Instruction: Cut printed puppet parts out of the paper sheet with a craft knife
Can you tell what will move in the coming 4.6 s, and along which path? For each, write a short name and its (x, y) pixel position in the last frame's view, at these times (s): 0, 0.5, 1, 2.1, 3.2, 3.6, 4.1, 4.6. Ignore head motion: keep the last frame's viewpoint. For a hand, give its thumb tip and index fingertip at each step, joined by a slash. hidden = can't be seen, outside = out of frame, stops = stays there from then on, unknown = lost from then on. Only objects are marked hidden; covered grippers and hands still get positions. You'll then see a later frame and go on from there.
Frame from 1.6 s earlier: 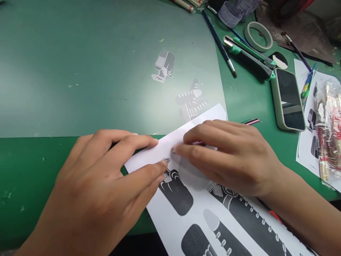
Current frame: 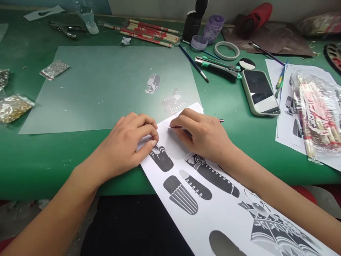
white paper sheet printed with puppet parts: (213, 196) (215, 194) (218, 193) (218, 162) (192, 207) (191, 216) (207, 201) (188, 149)
slim pink-handled craft knife: (194, 124) (194, 125) (195, 124) hidden (198, 158) (210, 172) (202, 148) (196, 127)
black patterned paper puppet piece: (161, 156) (161, 156) (161, 155) (161, 164) (156, 162) (157, 164) (155, 171) (164, 162)
left hand: (154, 139)/(154, 144) (148, 135)/(158, 134) (146, 146)/(159, 139) (152, 158)/(163, 162) (154, 153)/(162, 146) (145, 165)/(163, 161) (149, 167)/(157, 173) (155, 166)/(165, 162)
right hand: (180, 124)/(173, 129) (180, 126)/(173, 129) (180, 129)/(174, 129) (187, 156)/(182, 152) (186, 162)/(175, 163) (191, 182)/(188, 174) (242, 192)/(233, 156) (194, 127)/(190, 126)

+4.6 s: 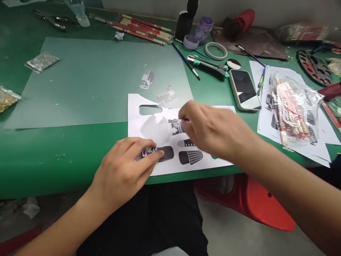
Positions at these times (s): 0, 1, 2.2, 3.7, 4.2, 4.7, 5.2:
white paper sheet printed with puppet parts: (181, 141) (171, 126) stops
slim pink-handled craft knife: (188, 119) (186, 142) hidden (180, 132) (180, 136) (182, 132) (178, 133)
left hand: (151, 157)/(160, 153) (145, 153)/(155, 152) (142, 143)/(152, 147) (144, 151)/(153, 150) (149, 151)/(159, 150) stops
right hand: (186, 120)/(182, 119) (174, 136)/(164, 135) (168, 141)/(165, 144) (170, 135)/(167, 143) stops

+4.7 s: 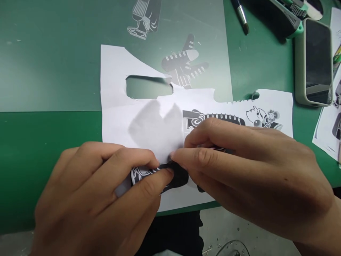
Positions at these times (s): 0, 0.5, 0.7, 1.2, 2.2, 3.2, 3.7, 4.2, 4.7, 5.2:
slim pink-handled craft knife: (216, 149) (210, 151) (209, 151) (202, 153) hidden hidden hidden (237, 131) hidden hidden
black patterned paper puppet piece: (163, 174) (162, 175) (163, 176) (162, 175) (163, 176) (163, 174) (163, 174) (169, 189) hidden hidden
left hand: (149, 174)/(167, 173) (148, 174)/(165, 171) (150, 176)/(168, 173) (152, 178)/(168, 174) (150, 177)/(166, 177) (151, 179)/(166, 179) (151, 177)/(168, 178) (151, 186)/(171, 198) unknown
right hand: (190, 158)/(184, 164) (194, 158)/(185, 166) (196, 155)/(185, 166) (194, 157)/(184, 169) (203, 150)/(197, 171) (210, 157)/(210, 181) (215, 158)/(208, 179) (227, 124)/(215, 125) unknown

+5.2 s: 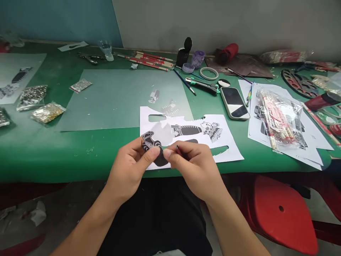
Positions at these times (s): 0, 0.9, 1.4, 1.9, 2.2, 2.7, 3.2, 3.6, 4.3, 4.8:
slim pink-handled craft knife: (180, 151) (175, 119) (165, 128) (168, 120) (167, 125) (141, 140) (140, 138) (141, 139) (142, 141) (141, 137)
black patterned paper puppet piece: (155, 148) (148, 119) (147, 120) (143, 121) (137, 132) (118, 147) (118, 147) (120, 148) stops
left hand: (159, 145)/(161, 150) (148, 117)/(147, 114) (142, 112)/(143, 110) (150, 117)/(149, 114) (137, 130)/(134, 128) (121, 146)/(118, 138) (121, 145)/(119, 139) (122, 144)/(120, 143) (121, 144)/(119, 147) (121, 145)/(118, 147)
right hand: (167, 148)/(175, 164) (157, 121)/(161, 114) (152, 131)/(154, 124) (156, 125)/(159, 118) (156, 126)/(161, 121) (137, 137)/(135, 142) (133, 140)/(130, 143) (135, 142)/(131, 141) (135, 142)/(130, 141) (136, 136)/(133, 141)

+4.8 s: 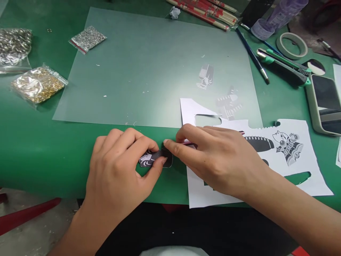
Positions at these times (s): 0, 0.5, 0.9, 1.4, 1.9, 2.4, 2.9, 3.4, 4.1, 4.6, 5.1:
slim pink-handled craft knife: (192, 144) (194, 150) (203, 140) (206, 152) (209, 138) (200, 137) (198, 132) (204, 126) (211, 126) (201, 128) (205, 131)
black patterned paper puppet piece: (156, 159) (156, 158) (156, 158) (165, 146) (177, 139) (177, 134) (177, 129) (178, 125) (189, 126) (180, 128) (187, 131)
left hand: (155, 151)/(152, 154) (157, 151)/(153, 154) (159, 153)/(157, 142) (176, 150)/(168, 130) (191, 144)/(183, 127) (189, 139)/(182, 123) (188, 137)/(182, 121) (182, 130)/(176, 116) (183, 134)/(176, 119) (185, 139)/(177, 124) (188, 140)/(179, 123)
right hand: (187, 144)/(173, 146) (189, 151)/(174, 149) (194, 140)/(185, 137) (181, 156)/(187, 163) (192, 140)/(196, 127) (184, 142)/(187, 126) (184, 136)/(187, 122) (188, 130)/(192, 116) (194, 128)/(198, 113) (187, 131)/(191, 116) (188, 134)/(192, 119)

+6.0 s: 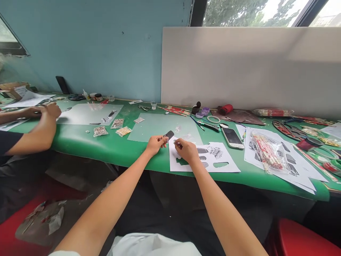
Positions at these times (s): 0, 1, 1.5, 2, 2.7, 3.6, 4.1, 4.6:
white paper sheet printed with puppet parts: (203, 156) (203, 156) (200, 163) (202, 163) (201, 161) (196, 161) stops
slim pink-handled craft knife: (179, 145) (202, 151) (224, 134) (211, 142) (225, 135) (235, 140) (227, 135) hidden
black patterned paper puppet piece: hidden (202, 141) (214, 143) (206, 142) (225, 134) (229, 133) (219, 136) hidden
right hand: (173, 145)/(175, 141) (202, 142)/(203, 140) (215, 138)/(217, 139) (206, 142)/(210, 141) (221, 135)/(226, 136) (227, 133)/(230, 134) (220, 134)/(223, 135) unknown

